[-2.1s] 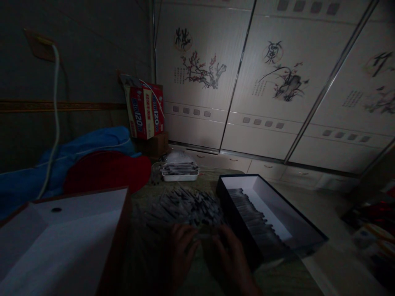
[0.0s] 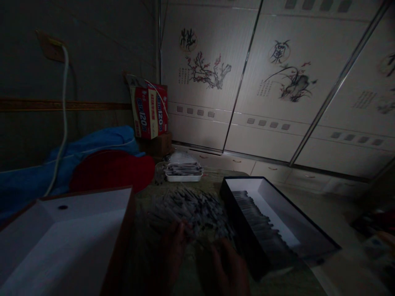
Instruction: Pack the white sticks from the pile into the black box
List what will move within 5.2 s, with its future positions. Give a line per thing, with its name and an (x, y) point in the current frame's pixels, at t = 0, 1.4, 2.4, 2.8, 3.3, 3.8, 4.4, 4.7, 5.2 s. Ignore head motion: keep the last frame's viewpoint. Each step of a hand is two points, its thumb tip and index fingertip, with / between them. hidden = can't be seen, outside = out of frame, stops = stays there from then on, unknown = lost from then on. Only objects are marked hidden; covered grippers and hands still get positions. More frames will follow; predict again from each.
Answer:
translucent white stick with dark tip: hidden (189, 231) (198, 232) (199, 233) (197, 235) (194, 236) stops
right hand: (212, 247)/(210, 253) (209, 231)/(203, 230) (211, 241)/(209, 239) (213, 242)/(210, 246) (209, 258)/(209, 247) (209, 245)/(206, 258) (210, 242)/(207, 261) (207, 246)/(205, 252) (215, 241)/(207, 258)

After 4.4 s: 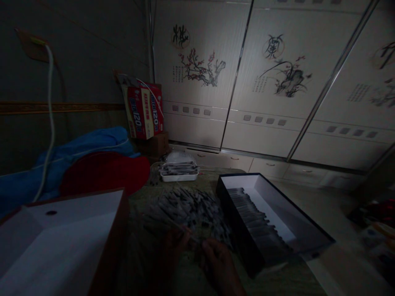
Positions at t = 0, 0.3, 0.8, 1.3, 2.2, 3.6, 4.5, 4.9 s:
translucent white stick with dark tip: (186, 233) (187, 234) (188, 233) (188, 233) (188, 234) (190, 234) (215, 227) (216, 227)
right hand: (204, 242)/(201, 261) (201, 246)/(199, 252) (208, 240)/(201, 258) (201, 255)/(203, 244) unknown

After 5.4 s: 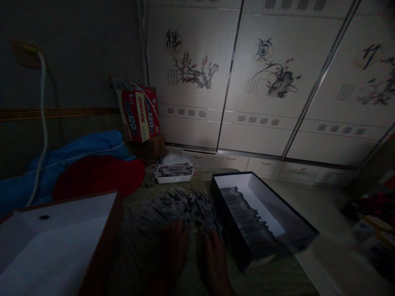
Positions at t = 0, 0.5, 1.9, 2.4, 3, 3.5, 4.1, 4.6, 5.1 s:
translucent white stick with dark tip: (208, 225) (210, 226) (183, 235) (182, 234) (235, 194) (242, 202) (237, 196) hidden hidden
left hand: (185, 235)/(190, 229) (190, 237)/(198, 235) (177, 217)/(183, 223) (178, 214)/(184, 227) (167, 218)/(170, 214) (173, 222)/(175, 218) (167, 221)/(169, 217) (159, 220)/(161, 216) (159, 220)/(161, 217)
right hand: (206, 238)/(204, 232) (208, 238)/(206, 234) (189, 251)/(185, 258) (192, 245)/(189, 264) (240, 212)/(231, 208) (246, 205)/(246, 201) (242, 197)/(241, 198) (200, 238)/(192, 238) (178, 219)/(176, 215)

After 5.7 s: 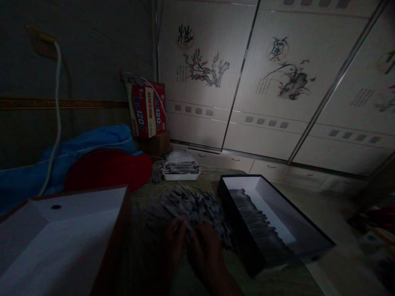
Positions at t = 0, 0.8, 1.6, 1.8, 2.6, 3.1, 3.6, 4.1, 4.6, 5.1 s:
translucent white stick with dark tip: (188, 228) (182, 227) (176, 223) (177, 223) (188, 226) (184, 224) (190, 226) (195, 228) (194, 227) (191, 226)
left hand: (188, 219)/(187, 222) (180, 216)/(180, 228) (170, 217)/(170, 217) (172, 216)/(172, 217) (184, 221)/(184, 220) (178, 223)/(176, 218) (186, 219)/(185, 221) (194, 223)/(193, 225) stops
right hand: (194, 235)/(191, 240) (222, 211)/(217, 206) (215, 245)/(211, 244) (216, 245)/(212, 243) (213, 239)/(207, 230) (196, 237)/(187, 233) (207, 242)/(203, 236) (207, 236)/(205, 235) (208, 234)/(206, 239) (209, 237)/(204, 237)

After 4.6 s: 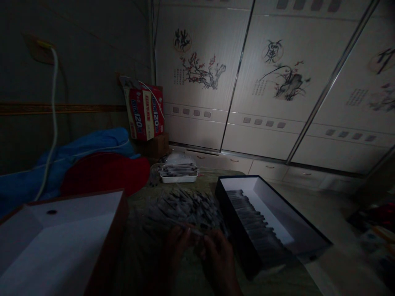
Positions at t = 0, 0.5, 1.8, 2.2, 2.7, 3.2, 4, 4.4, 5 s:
translucent white stick with dark tip: (191, 230) (188, 228) (189, 229) (189, 229) (189, 230) (190, 232) (222, 216) (219, 223) (196, 232)
left hand: (192, 229)/(192, 229) (193, 227)/(193, 229) (194, 229)/(193, 230) (195, 228)/(194, 231) (194, 229)/(194, 231) (194, 231)/(194, 233) (189, 237)/(198, 232) (192, 235)/(200, 234) (184, 222)/(184, 219)
right hand: (206, 236)/(203, 242) (206, 240)/(201, 240) (205, 242)/(200, 243) (208, 245)/(202, 243) (208, 241)/(201, 250) (208, 240)/(200, 251) (224, 232)/(220, 230) (221, 236)/(216, 232) (208, 246)/(206, 240)

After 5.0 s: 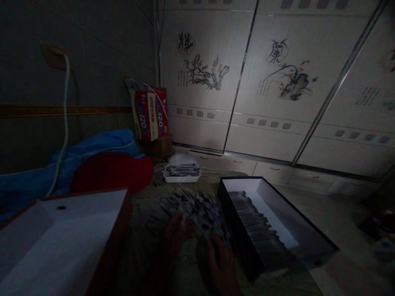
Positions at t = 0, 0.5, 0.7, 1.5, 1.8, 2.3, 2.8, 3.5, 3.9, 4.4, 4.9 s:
translucent white stick with dark tip: (197, 231) (193, 234) (194, 234) (192, 237) (196, 223) (256, 201) hidden hidden hidden hidden hidden
left hand: (185, 220)/(185, 218) (181, 220)/(183, 216) (186, 221)/(186, 219) (187, 217)/(187, 221) (184, 218)/(184, 212) (180, 219)/(180, 215) (181, 217)/(180, 216) (171, 218)/(171, 215) (169, 219)/(169, 214) (169, 218)/(170, 214) (184, 225)/(187, 223)
right hand: (208, 246)/(207, 239) (202, 250)/(199, 255) (202, 248)/(199, 254) (199, 245)/(196, 263) (207, 236)/(204, 246) (266, 205)/(262, 205) unknown

